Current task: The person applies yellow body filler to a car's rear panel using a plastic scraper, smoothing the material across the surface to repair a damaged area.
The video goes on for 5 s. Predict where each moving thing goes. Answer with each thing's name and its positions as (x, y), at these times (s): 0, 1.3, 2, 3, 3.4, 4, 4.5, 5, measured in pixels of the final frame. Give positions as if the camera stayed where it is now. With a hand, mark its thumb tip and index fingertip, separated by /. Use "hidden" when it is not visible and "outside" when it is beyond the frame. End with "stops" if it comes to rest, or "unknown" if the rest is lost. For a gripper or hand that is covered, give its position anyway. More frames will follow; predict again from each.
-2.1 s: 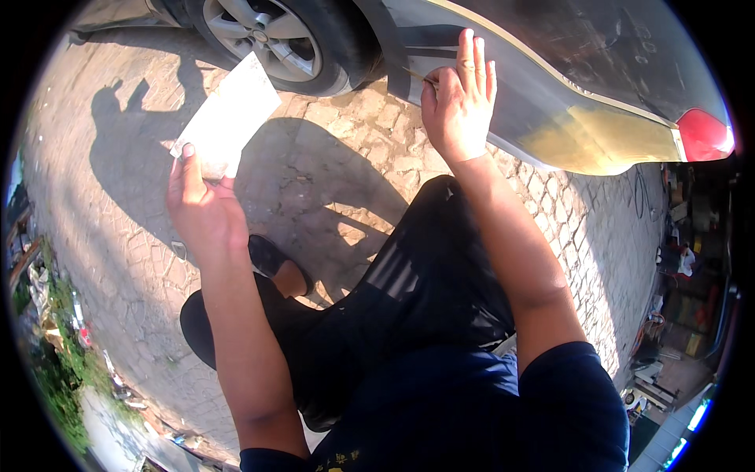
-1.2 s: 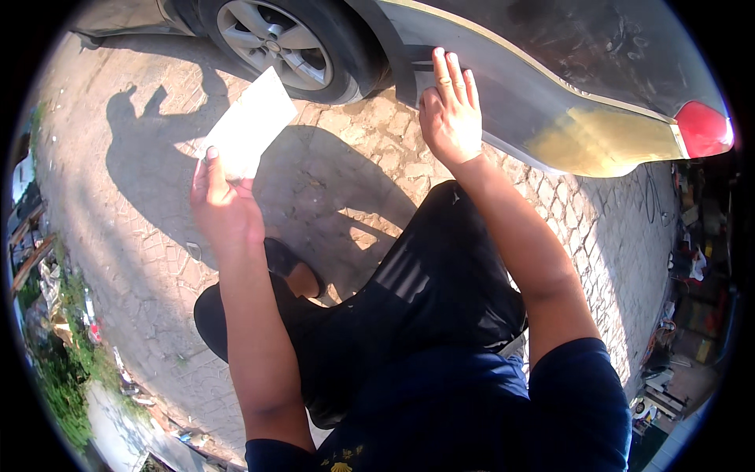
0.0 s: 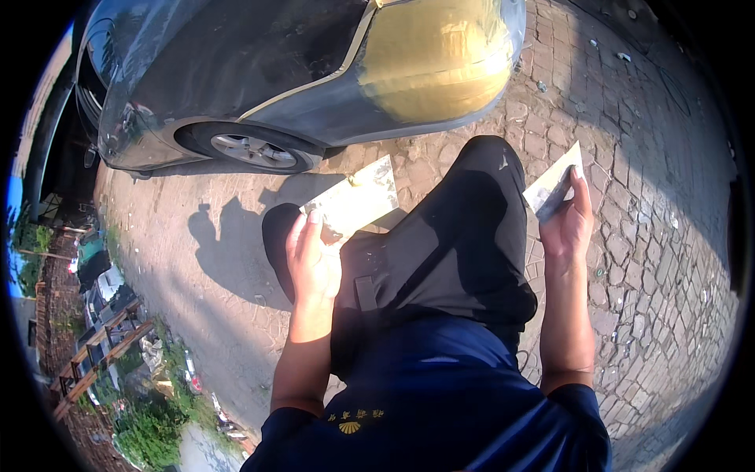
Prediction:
large rectangular filler-coated mixing plate: (353, 201) (513, 188) (503, 175) (472, 149) (467, 135) (417, 111) (411, 128) (410, 125)
small gray filler scraper: (554, 183) (539, 195) (555, 169) (571, 176) (524, 145) (524, 97) (506, 81) (514, 81)
left hand: (312, 215)/(322, 200) (514, 186)/(518, 180) (494, 145)/(498, 142) (446, 126)/(456, 122) (441, 128)/(445, 123) (387, 108)/(391, 101) (372, 122)/(381, 117) (371, 117)/(383, 112)
right hand: (576, 173)/(569, 163) (549, 186)/(545, 181) (564, 191)/(561, 176) (585, 173)/(580, 167) (513, 167)/(520, 144) (525, 98)/(521, 86) (501, 83)/(503, 73) (513, 85)/(513, 76)

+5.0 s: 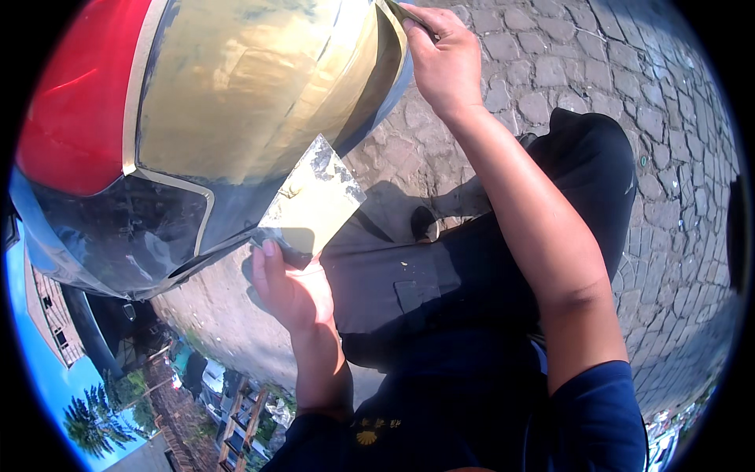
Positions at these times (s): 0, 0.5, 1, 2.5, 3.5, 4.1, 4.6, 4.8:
large rectangular filler-coated mixing plate: (311, 202) (307, 195) (314, 219) (302, 210) (320, 192) (326, 216) (341, 212) (346, 216)
small gray filler scraper: (408, 17) (377, 70) (391, 50) (401, 129) (414, 125) (392, 65) (357, 117) (414, 29)
left hand: (262, 244)/(274, 214) (258, 246)/(267, 213) (267, 263)/(277, 233) (256, 242)/(263, 217) (268, 215)/(280, 188) (269, 235)/(278, 215) (282, 234)/(286, 215) (284, 234)/(289, 212)
right hand: (411, 25)/(401, 10) (389, 76)/(378, 60) (383, 61)/(377, 42) (403, 88)/(386, 84) (416, 107)/(394, 104) (398, 78)/(385, 58) (371, 109)/(356, 94) (415, 20)/(405, 11)

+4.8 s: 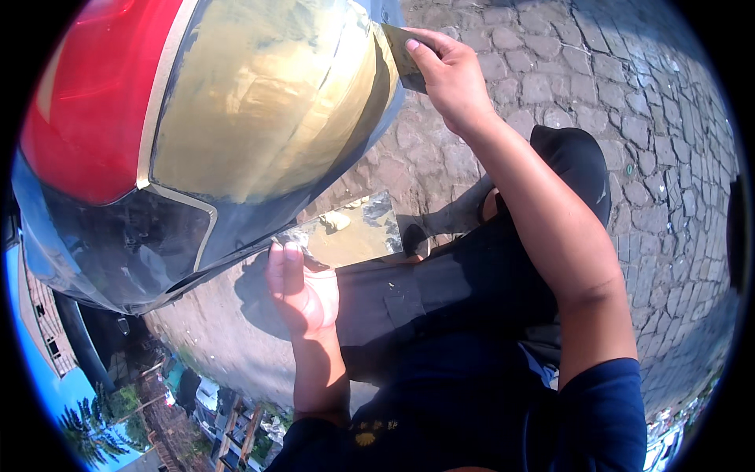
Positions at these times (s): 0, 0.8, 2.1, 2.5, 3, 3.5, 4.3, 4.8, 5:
large rectangular filler-coated mixing plate: (344, 234) (368, 237) (313, 223) (311, 221) (320, 219) (316, 220) (311, 237) stops
small gray filler scraper: (406, 57) (392, 46) (417, 161) (354, 204) (398, 14) (372, 53) (371, 31) (397, 6) (381, 5)
left hand: (287, 251)/(291, 230) (311, 247)/(321, 224) (281, 254)/(291, 229) (288, 259)/(300, 229) (282, 256)/(290, 231) (277, 255)/(285, 230) (271, 273)/(279, 247) (262, 279)/(268, 250) (268, 277)/(275, 248)
right hand: (407, 49)/(397, 40) (387, 62)/(379, 43) (426, 163)/(401, 152) (381, 240)/(329, 226) (395, 8)/outside (371, 64)/(357, 44) (372, 42)/(360, 27) (391, 12)/outside (377, 9)/outside

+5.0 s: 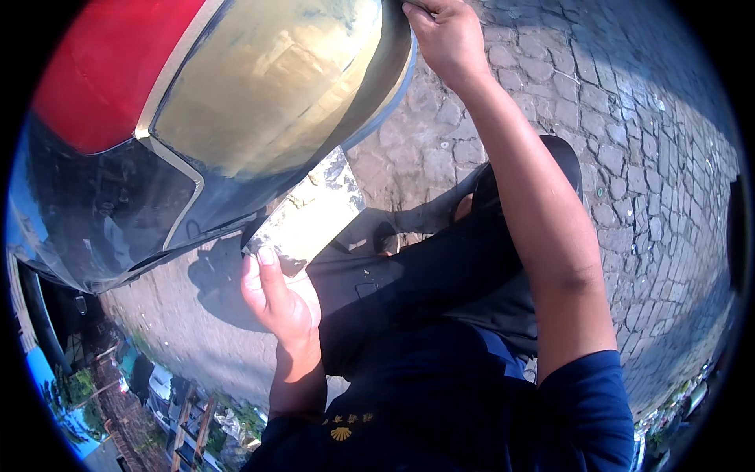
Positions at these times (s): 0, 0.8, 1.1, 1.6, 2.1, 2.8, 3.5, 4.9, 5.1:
large rectangular filler-coated mixing plate: (307, 214) (303, 239) (292, 238) (322, 214) (369, 195) (372, 184) (407, 195) (365, 287) (366, 285)
small gray filler scraper: (415, 5) (427, 23) (371, 85) (420, 204) (397, 32) (396, 4) outside (428, 17) (411, 30)
left hand: (259, 256)/(268, 226) (259, 278)/(264, 254) (251, 277)/(260, 252) (265, 236)/(274, 212) (308, 208)/(322, 183) (316, 194)/(330, 174) (331, 203)/(349, 184) (304, 293)/(319, 277) (303, 292)/(318, 277)
right hand: (411, 7)/outside (420, 13)/(405, 2) (364, 96)/(360, 76) (429, 178)/(403, 171) (413, 71)/(377, 57) (415, 33)/(383, 23) (427, 9)/outside (424, 23)/(415, 9) (409, 38)/(402, 24)

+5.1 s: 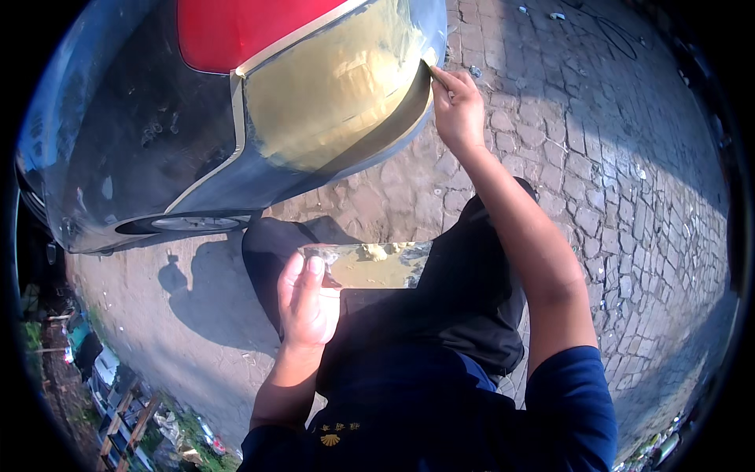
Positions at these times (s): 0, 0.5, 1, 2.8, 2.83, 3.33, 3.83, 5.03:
large rectangular filler-coated mixing plate: (368, 265) (381, 250) (376, 249) (293, 314) (284, 316) (290, 246) (320, 246) (273, 248)
small gray filler scraper: (439, 79) (408, 133) (433, 96) (382, 291) (381, 292) (396, 243) (368, 244) (384, 128)
left hand: (311, 260)/(327, 250) (323, 244)/(343, 232) (323, 243)/(336, 226) (290, 318)/(307, 295) (279, 321)/(296, 295) (249, 276)/(258, 256) (287, 273)/(299, 247) (242, 266)/(249, 251)
right hand: (436, 85)/(433, 73) (415, 128)/(409, 113) (426, 108)/(424, 93) (379, 276)/(379, 273) (379, 277)/(379, 276) (402, 236)/(395, 215) (370, 268)/(356, 248) (382, 149)/(359, 133)

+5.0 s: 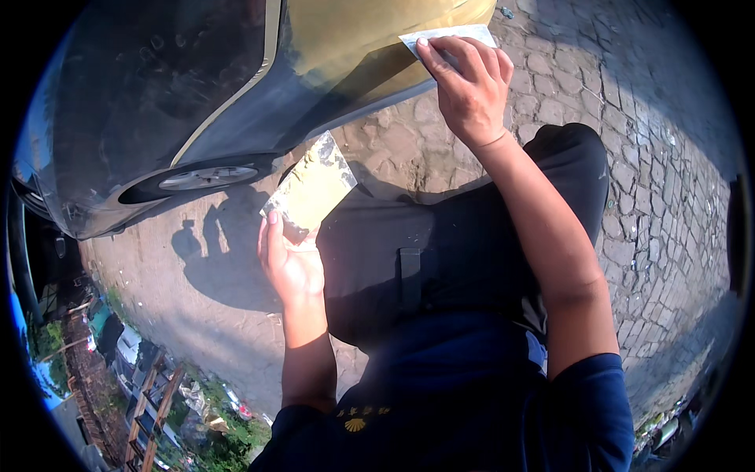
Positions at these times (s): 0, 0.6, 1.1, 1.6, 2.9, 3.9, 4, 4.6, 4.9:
large rectangular filler-coated mixing plate: (310, 188) (320, 191) (341, 181) (365, 169) (409, 157) (318, 189) (313, 192) (320, 187) (321, 169)
small gray filler scraper: (448, 44) (442, 29) (457, 39) (472, 39) (494, 6) (392, 107) (424, 119) (372, 157) (386, 160)
left hand: (271, 214)/(279, 195) (275, 217)/(288, 199) (295, 204)/(308, 183) (313, 190)/(326, 170) (352, 171)/(364, 157) (267, 219)/(277, 199) (266, 222)/(275, 203) (291, 215)/(308, 192) (288, 203)/(301, 180)
right hand: (444, 68)/(420, 46) (442, 57)/(417, 36) (457, 66)/(432, 45) (473, 63)/(450, 43) (502, 22)/(496, 1) (396, 110)/(390, 96) (427, 103)/(427, 90) (383, 193)/(350, 175) (400, 195)/(371, 174)

